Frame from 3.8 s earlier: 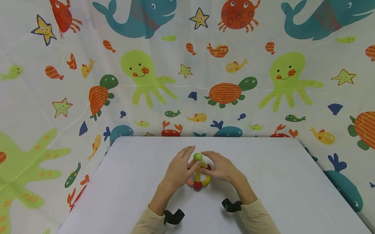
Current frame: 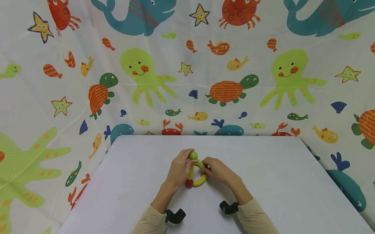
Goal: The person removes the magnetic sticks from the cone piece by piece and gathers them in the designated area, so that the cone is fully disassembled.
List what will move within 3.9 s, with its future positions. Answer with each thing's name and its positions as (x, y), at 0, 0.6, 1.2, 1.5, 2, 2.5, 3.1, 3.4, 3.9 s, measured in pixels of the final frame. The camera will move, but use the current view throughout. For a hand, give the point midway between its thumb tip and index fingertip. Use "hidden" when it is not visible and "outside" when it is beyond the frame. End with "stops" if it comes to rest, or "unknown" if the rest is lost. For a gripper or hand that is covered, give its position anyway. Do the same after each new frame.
green magnetic ball: (193, 155) (193, 155) (192, 153) (189, 151) (182, 148) (172, 146) (160, 149) (157, 152) (157, 154)
left hand: (193, 156) (193, 156) (191, 153) (188, 152) (181, 148) (169, 147) (157, 149) (154, 152) (154, 154)

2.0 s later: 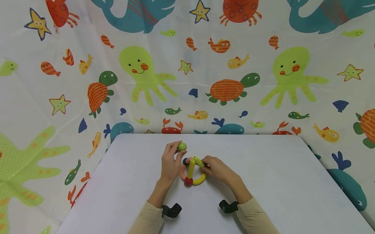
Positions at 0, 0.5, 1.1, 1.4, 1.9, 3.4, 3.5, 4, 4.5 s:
green magnetic ball: (182, 147) (172, 145) (160, 148) (157, 151) stops
left hand: (181, 147) (169, 146) (156, 148) (153, 151) (154, 153) (154, 153) (153, 153) (154, 149) (161, 144)

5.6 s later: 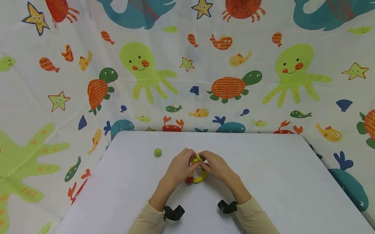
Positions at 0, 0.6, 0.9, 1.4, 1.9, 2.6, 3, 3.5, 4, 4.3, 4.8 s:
light green magnetic stick: (199, 159) (201, 157) (202, 157) (207, 156) (212, 158) (217, 163) (218, 167) (217, 171) (217, 171) (216, 171) (216, 175)
straight yellow magnetic stick: (194, 162) (194, 161) (194, 160) (190, 161) (187, 166) (179, 172) (177, 174) (175, 176) (175, 177) (174, 176) (176, 174)
left hand: (195, 163) (195, 162) (196, 161) (193, 159) (187, 159) (173, 171) (171, 176) (167, 179) (167, 182) (167, 180) (175, 168)
right hand: (194, 162) (196, 161) (197, 161) (202, 159) (207, 160) (216, 165) (218, 169) (216, 174) (214, 172) (214, 173) (211, 175)

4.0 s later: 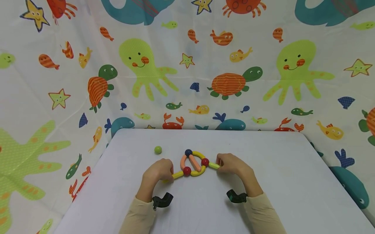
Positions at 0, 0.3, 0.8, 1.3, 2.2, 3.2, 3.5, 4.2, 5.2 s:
light green magnetic stick: (217, 168) (217, 168) (217, 172) (217, 169) (213, 164) (205, 161) (205, 161) (205, 150) (211, 154)
straight yellow magnetic stick: (176, 175) (175, 174) (177, 172) (173, 169) (166, 163) stops
straight pink magnetic stick: (195, 163) (195, 163) (195, 163) (195, 164) (188, 151) stops
ring of curved magnetic sticks and balls: (193, 163) (194, 163) (193, 163) (195, 161) (191, 157) (189, 159) (189, 159) (189, 153) (189, 154)
left hand: (169, 179) (168, 177) (176, 165) (192, 159) (201, 159) (199, 163) (199, 163) (199, 157) (199, 158)
right hand: (215, 169) (214, 170) (212, 172) (207, 168) (203, 165) (201, 165) (201, 165) (202, 157) (212, 161)

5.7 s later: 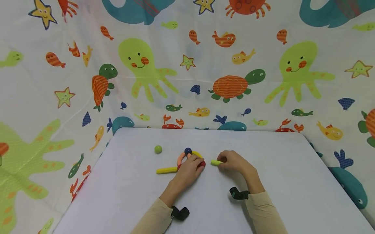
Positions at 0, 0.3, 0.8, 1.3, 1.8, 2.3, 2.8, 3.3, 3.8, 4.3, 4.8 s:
light green magnetic stick: (219, 163) (221, 157) (229, 147) (233, 144) (234, 144) (238, 144) stops
straight pink magnetic stick: (189, 155) (189, 155) (189, 155) (189, 155) (189, 155) (189, 155) (189, 155) (189, 155) (189, 155) (189, 155) (194, 167)
left hand: (201, 165) (201, 165) (201, 165) (201, 165) (202, 166) (202, 166) (202, 166) (200, 161) (189, 154) (181, 153) (181, 156)
right hand: (216, 165) (218, 158) (226, 147) (231, 144) (232, 144) (230, 140) (222, 142) (214, 146) (206, 151) (197, 157) (190, 167)

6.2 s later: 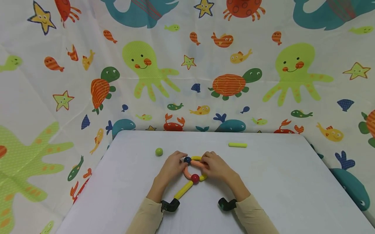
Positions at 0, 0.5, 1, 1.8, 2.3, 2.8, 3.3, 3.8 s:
straight yellow magnetic stick: (183, 190) (195, 195) stops
straight pink magnetic stick: (199, 164) (203, 164) (198, 161) (201, 159) (202, 155) (205, 153) (208, 144) (220, 141)
ring of curved magnetic sticks and balls: (196, 168) (201, 170) (203, 170) (204, 169) (203, 172) (203, 171) (201, 167) (201, 167)
left hand: (184, 161) (189, 164) (190, 165) (192, 164) (190, 166) (190, 166) (188, 162) (188, 162)
right hand: (197, 168) (200, 168) (193, 166) (195, 164) (196, 159) (200, 157) (209, 149) (221, 144)

